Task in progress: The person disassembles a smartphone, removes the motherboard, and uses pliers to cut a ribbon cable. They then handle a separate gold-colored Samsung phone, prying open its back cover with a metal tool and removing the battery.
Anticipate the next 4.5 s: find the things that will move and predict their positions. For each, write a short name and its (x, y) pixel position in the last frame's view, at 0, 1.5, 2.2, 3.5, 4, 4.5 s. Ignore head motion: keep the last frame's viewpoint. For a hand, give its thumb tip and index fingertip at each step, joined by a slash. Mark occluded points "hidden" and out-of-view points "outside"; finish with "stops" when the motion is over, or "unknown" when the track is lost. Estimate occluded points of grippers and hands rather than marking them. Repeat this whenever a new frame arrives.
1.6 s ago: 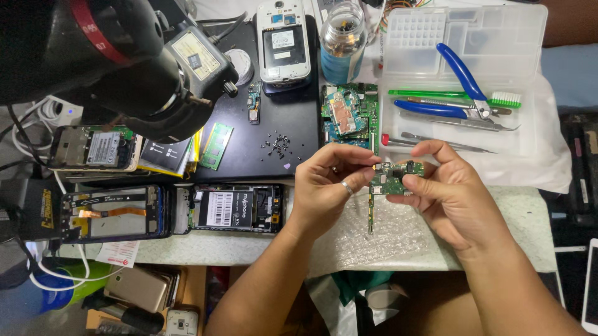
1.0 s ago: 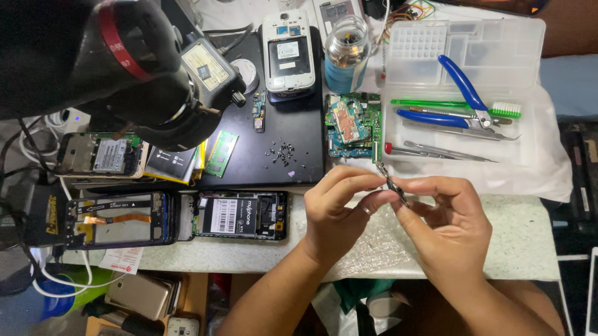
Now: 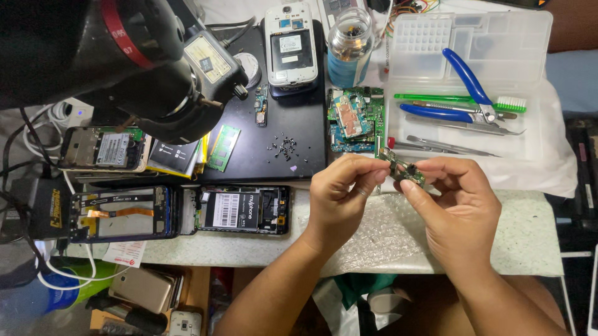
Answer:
green motherboard with narrow arm: (402, 171) (407, 165) (438, 152) (445, 160) (402, 173) (381, 194)
small black phone component: hidden (390, 169) (368, 180) hidden hidden hidden
left hand: (384, 174)/(383, 166) (383, 177)/(385, 162) (360, 181)/(349, 149) (379, 203)/(385, 193) (245, 203)/(257, 195) (368, 206)/(376, 192)
right hand: (407, 186)/(426, 165) (408, 182)/(406, 162) (429, 173)/(433, 167) (445, 168)/(450, 170) (418, 170)/(417, 168) (381, 197)/(377, 190)

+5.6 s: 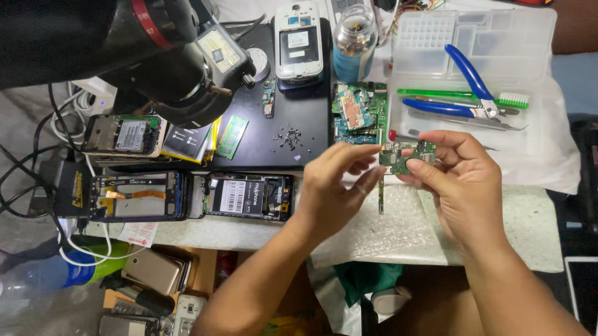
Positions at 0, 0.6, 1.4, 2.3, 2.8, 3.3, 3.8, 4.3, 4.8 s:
green motherboard with narrow arm: (406, 158) (387, 168) (392, 177) (387, 175) (378, 187) (403, 171) (419, 154) (419, 149) (414, 145)
left hand: (381, 167)/(379, 146) (359, 182)/(361, 155) (363, 185)/(370, 166) (360, 184)/(364, 182) (358, 187)/(363, 186) (360, 177)/(359, 176) (345, 12)/(347, 12) (388, 154)/(383, 140) (378, 158)/(377, 150)
right hand: (414, 162)/(423, 137) (397, 180)/(406, 156) (394, 181)/(391, 162) (382, 190)/(376, 190) (378, 194)/(385, 190) (405, 178)/(419, 171) (423, 152)/(434, 145) (422, 151)/(432, 142) (454, 144)/(438, 146)

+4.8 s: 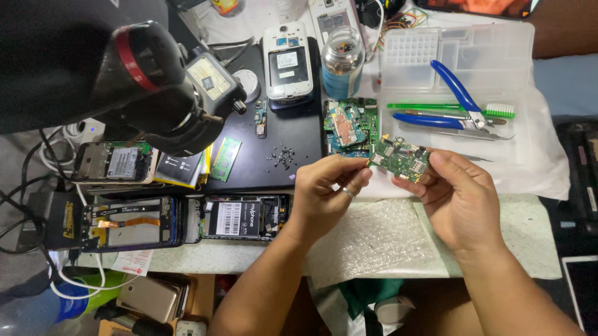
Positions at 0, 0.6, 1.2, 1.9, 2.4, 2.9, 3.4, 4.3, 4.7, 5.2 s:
green motherboard with narrow arm: (402, 159) (403, 159) (406, 161) (349, 110) (351, 113) (346, 115) stops
blue circuit board with copper shield: (345, 126) (345, 126) (345, 126) (345, 126) (349, 134) (356, 133) (359, 139) (351, 136) stops
gold Samsung phone: (148, 300) (148, 300) (148, 300) (148, 300) (148, 300) (148, 300) (148, 300) (146, 292) (134, 304) (268, 234)
left hand: (368, 174)/(366, 165) (370, 176)/(371, 166) (379, 196)/(388, 183) (338, 134)/(332, 124) (340, 138)/(338, 124) (337, 153)/(334, 125) (350, 145)/(343, 128) (184, 317)/(171, 284) (141, 331)/(143, 306) (235, 247)/(215, 230)
right hand: (440, 155)/(425, 158) (440, 154)/(421, 154) (436, 158)/(419, 147) (451, 154)/(454, 179) (381, 199)/(393, 210) (377, 192)/(381, 187) (375, 192)/(380, 195) (382, 190)/(384, 186) (373, 206)/(369, 194) (342, 234)/(350, 210)

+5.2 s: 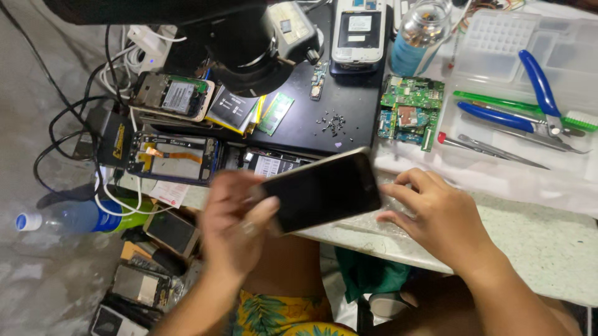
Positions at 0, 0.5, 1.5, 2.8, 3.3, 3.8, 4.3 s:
gold Samsung phone: (320, 191) (428, 148) (448, 137) outside outside outside (490, 130)
gold phone back cover: hidden hidden (441, 143) outside outside outside (482, 132)
left hand: (273, 203)/(258, 181) (379, 176)/(371, 148) (405, 198)/(399, 179) (413, 187)/(410, 185) (504, 141)/(501, 143) (483, 119)/(488, 110) (402, 173)/(406, 160)
right hand: (379, 216)/(394, 193) (450, 163)/(447, 166) (451, 158)/(439, 118) outside outside outside (542, 130)/(474, 102)

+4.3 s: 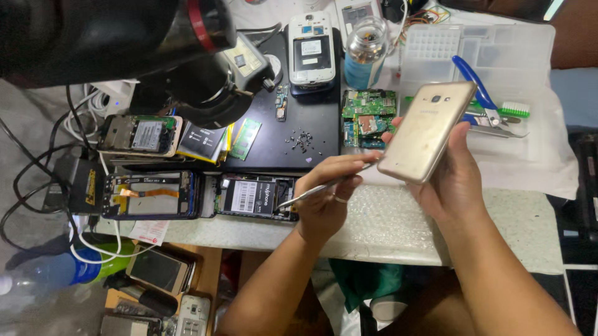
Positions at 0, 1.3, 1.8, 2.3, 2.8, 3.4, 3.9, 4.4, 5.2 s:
gold Samsung phone: (427, 132) (430, 131) (431, 132) (428, 135) (380, 161) (374, 166) (379, 167) (396, 155) (422, 142)
gold phone back cover: (427, 132) (430, 131) (431, 132) (428, 135) (380, 161) (375, 166) (379, 167) (397, 155) (422, 141)
metal pry tool: (329, 185) (349, 199) (351, 207) (346, 200) (303, 166) (294, 165) (298, 148) (316, 160) (332, 165)
left hand: (361, 180)/(361, 168) (378, 193)/(364, 184) (381, 199)/(369, 189) (371, 191)/(360, 184) (323, 158)/(314, 154) (316, 154)/(309, 151) (309, 144)/(307, 141) (348, 161)/(341, 162) (356, 170)/(350, 167)
right hand: (472, 125)/(417, 105) (471, 116)/(416, 111) (469, 118)/(419, 112) (465, 119)/(413, 114) (420, 135)/(360, 139) (413, 142)/(354, 147) (417, 140)/(356, 150) (437, 130)/(380, 129) (470, 128)/(406, 118)

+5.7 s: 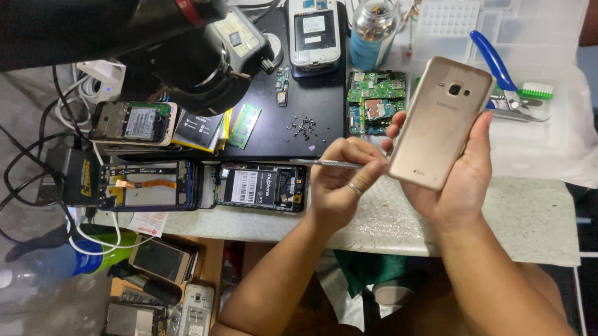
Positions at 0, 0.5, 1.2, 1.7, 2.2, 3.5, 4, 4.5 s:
gold Samsung phone: (440, 124) (442, 133) (475, 113) (470, 118) (449, 121) (485, 121) (458, 132) (459, 130)
gold phone back cover: (440, 124) (387, 114) (300, 220) (256, 186) stops
metal pry tool: (342, 164) (288, 172) (257, 274) (225, 257) (358, 171) (413, 227) (394, 227) (383, 230)
black Samsung battery: hidden (428, 147) (465, 127) (460, 132) (442, 137) (474, 134) (449, 142) (411, 151)
left hand: (378, 168)/(371, 167) (346, 164)/(330, 160) (271, 241)/(270, 232) (234, 214)/(232, 197) (391, 164)/(381, 156) (436, 193)/(411, 209) (427, 185)/(415, 191) (410, 191)/(424, 171)
right hand: (498, 115)/(423, 105) (486, 119)/(431, 100) (534, 108)/(461, 93) (530, 105)/(452, 97) (506, 101)/(435, 95) (545, 110)/(465, 97) (471, 122)/(432, 108) (503, 119)/(438, 113)

